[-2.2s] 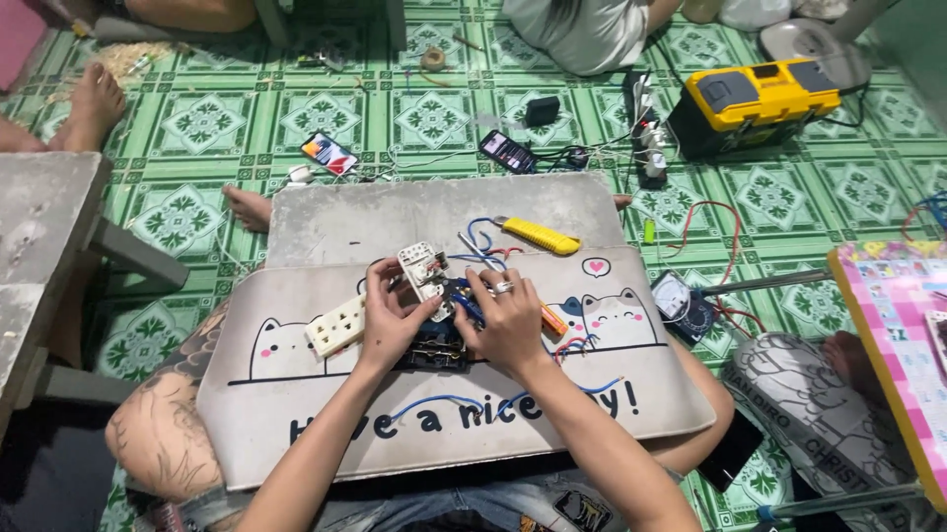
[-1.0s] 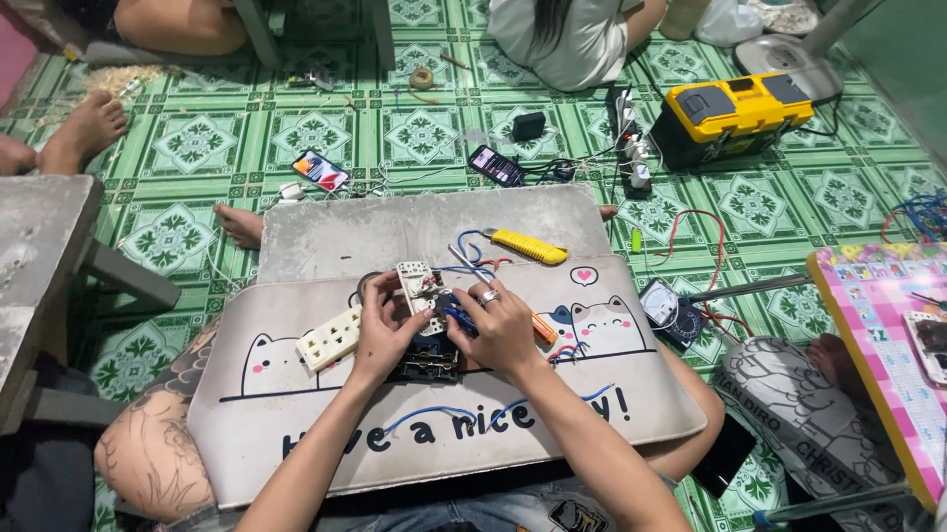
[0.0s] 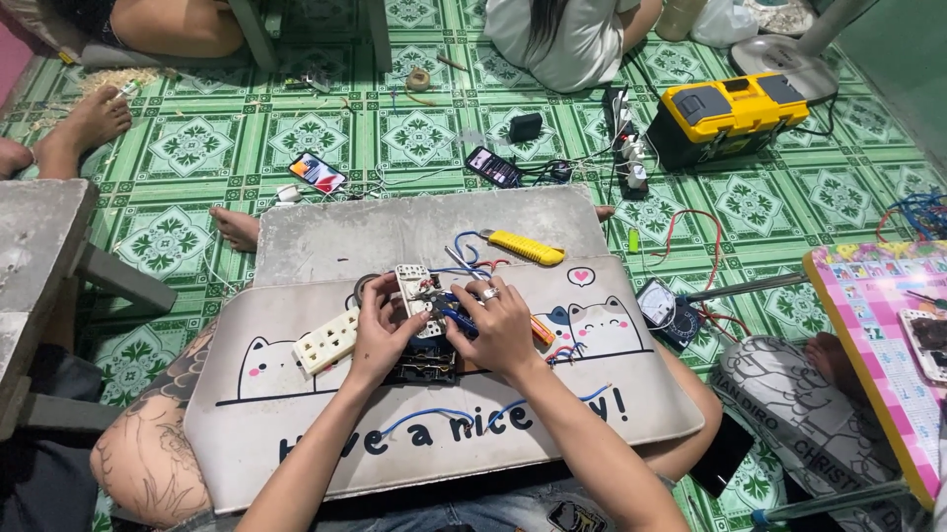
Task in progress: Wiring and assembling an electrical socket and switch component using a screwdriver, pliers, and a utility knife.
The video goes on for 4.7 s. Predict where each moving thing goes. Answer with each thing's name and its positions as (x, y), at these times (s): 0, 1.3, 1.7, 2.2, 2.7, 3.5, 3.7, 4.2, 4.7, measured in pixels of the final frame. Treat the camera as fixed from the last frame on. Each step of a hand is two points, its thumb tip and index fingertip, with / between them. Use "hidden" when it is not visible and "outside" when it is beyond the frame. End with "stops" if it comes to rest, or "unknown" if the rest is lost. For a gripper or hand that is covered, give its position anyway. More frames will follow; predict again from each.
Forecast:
white electrical switch module: (419, 297) (415, 293) (409, 290) (405, 293) (409, 295) (402, 297) (401, 297) (361, 304) (287, 340)
blue-handled pliers: (456, 313) (455, 313) (453, 314) (455, 312) (454, 314) (454, 313) (456, 312) (405, 319) (338, 339)
left hand: (428, 314)/(397, 276) (429, 313)/(393, 272) (429, 314)/(388, 274) (424, 315)/(384, 280) (424, 316)/(386, 281) (418, 318)/(384, 282) (418, 320)/(383, 282) (376, 324)/(328, 285) (306, 354)/(240, 321)
right hand: (449, 318)/(453, 290) (448, 313)/(453, 285) (444, 315)/(454, 289) (449, 316)/(455, 290) (446, 316)/(453, 288) (447, 311)/(451, 290) (448, 311)/(452, 290) (400, 320)/(397, 296) (328, 343)/(330, 317)

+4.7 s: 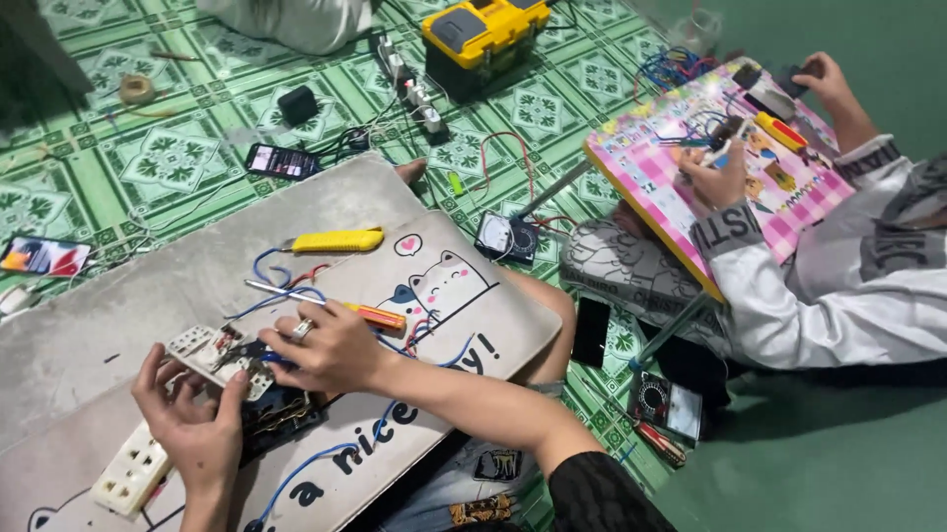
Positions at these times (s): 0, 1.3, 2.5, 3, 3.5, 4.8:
white electrical switch module: (219, 361) (379, 304) (368, 307) stops
blue-handled pliers: (275, 355) (420, 316) (505, 220) (519, 177) (517, 179) (421, 300)
left hand: (241, 373)/(162, 345) (367, 312)/(364, 294) stops
right hand: (265, 359)/(263, 332) (413, 319)/(413, 296) (492, 231)/(506, 230) (512, 185)/(524, 188) (510, 188)/(524, 191) (407, 303)/(406, 275)

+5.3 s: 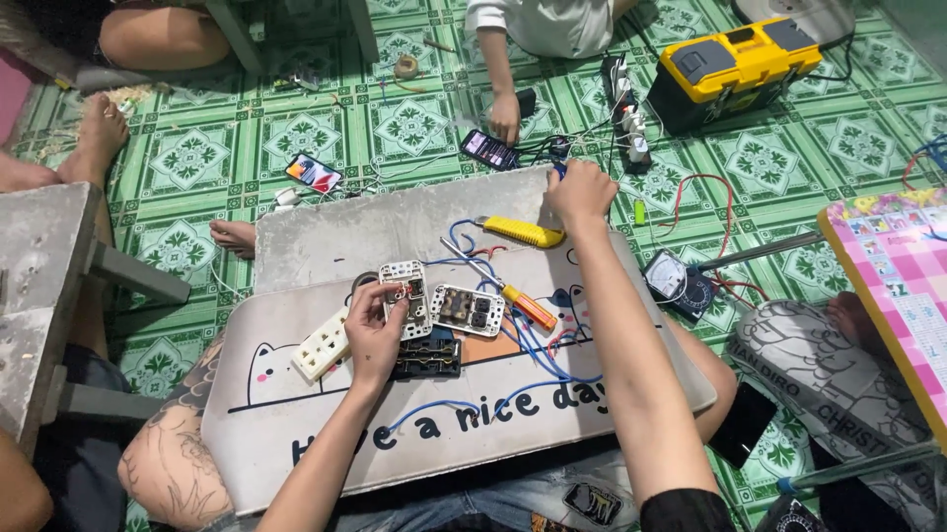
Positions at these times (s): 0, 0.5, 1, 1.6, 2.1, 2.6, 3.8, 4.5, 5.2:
white electrical switch module: (407, 297) (406, 297) (409, 295) (408, 296) (402, 288) (402, 285) stops
blue-handled pliers: (559, 168) (559, 149) (490, 234) (449, 300) (444, 302) (437, 304) stops
right hand: (553, 177)/(565, 175) (553, 155)/(567, 155) (473, 244)/(481, 223) (437, 303)/(434, 273) (435, 305)/(436, 279) (429, 307)/(435, 280) stops

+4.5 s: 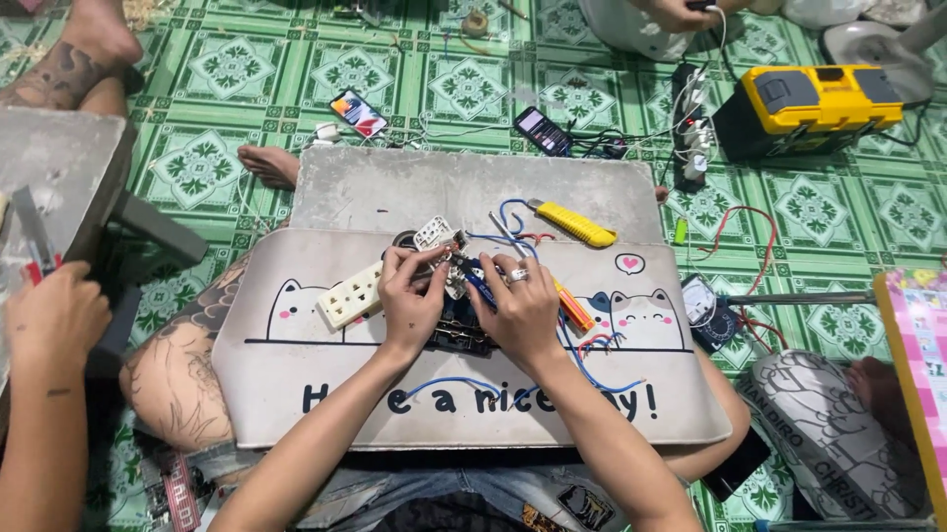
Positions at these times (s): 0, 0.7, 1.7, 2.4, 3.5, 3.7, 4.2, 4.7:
blue-handled pliers: (475, 278) (479, 279) (481, 281) (477, 275) (508, 270) (525, 266) (516, 269) (492, 288)
left hand: (442, 262)/(442, 246) (442, 262)/(442, 243) (444, 261)/(444, 246) (440, 261)/(442, 246) (424, 251)/(430, 235) (419, 249)/(426, 235) (435, 258)/(434, 239) (437, 253)/(439, 236)
right hand: (472, 282)/(482, 258) (468, 281)/(481, 258) (472, 281)/(485, 256) (471, 280)/(478, 262) (502, 263)/(501, 257) (509, 264)/(516, 255) (513, 282)/(512, 267) (477, 294)/(479, 261)

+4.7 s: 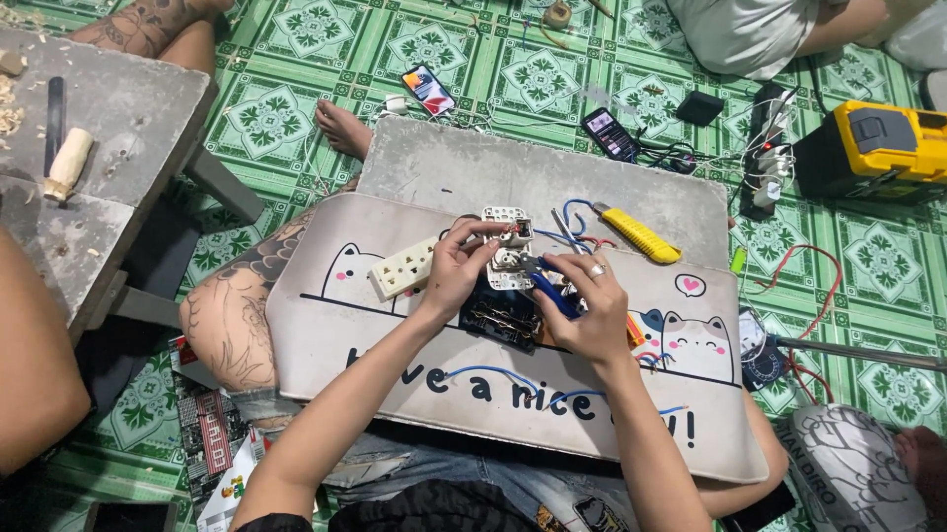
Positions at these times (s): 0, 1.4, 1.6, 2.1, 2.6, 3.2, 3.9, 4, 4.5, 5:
white electrical switch module: (509, 247) (510, 241) (509, 243) (509, 244) (504, 243) (497, 233) (487, 223) (481, 218) (484, 226) (493, 230)
blue-handled pliers: (549, 285) (541, 281) (542, 281) (543, 282) (549, 278) (574, 255) (589, 272) stops
orange-handled screwdriver: (633, 331) (633, 331) (633, 331) (633, 331) (633, 331) (620, 310) (609, 292) (608, 293) (621, 293) (633, 295)
left hand: (501, 241)/(506, 224) (500, 246)/(507, 231) (499, 246)/(506, 230) (503, 248)/(508, 231) (494, 239)/(499, 221) (490, 236)/(486, 206) (482, 232)/(475, 199) (477, 226)/(466, 193) (483, 235)/(471, 200) (493, 240)/(480, 202)
right hand: (536, 288)/(545, 256) (528, 288)/(542, 260) (527, 288)/(542, 257) (533, 284)/(540, 258) (537, 283)/(550, 255) (565, 271)/(582, 251) (623, 268)/(621, 270) (614, 288)/(613, 285) (603, 295)/(605, 288) (612, 285)/(610, 278)

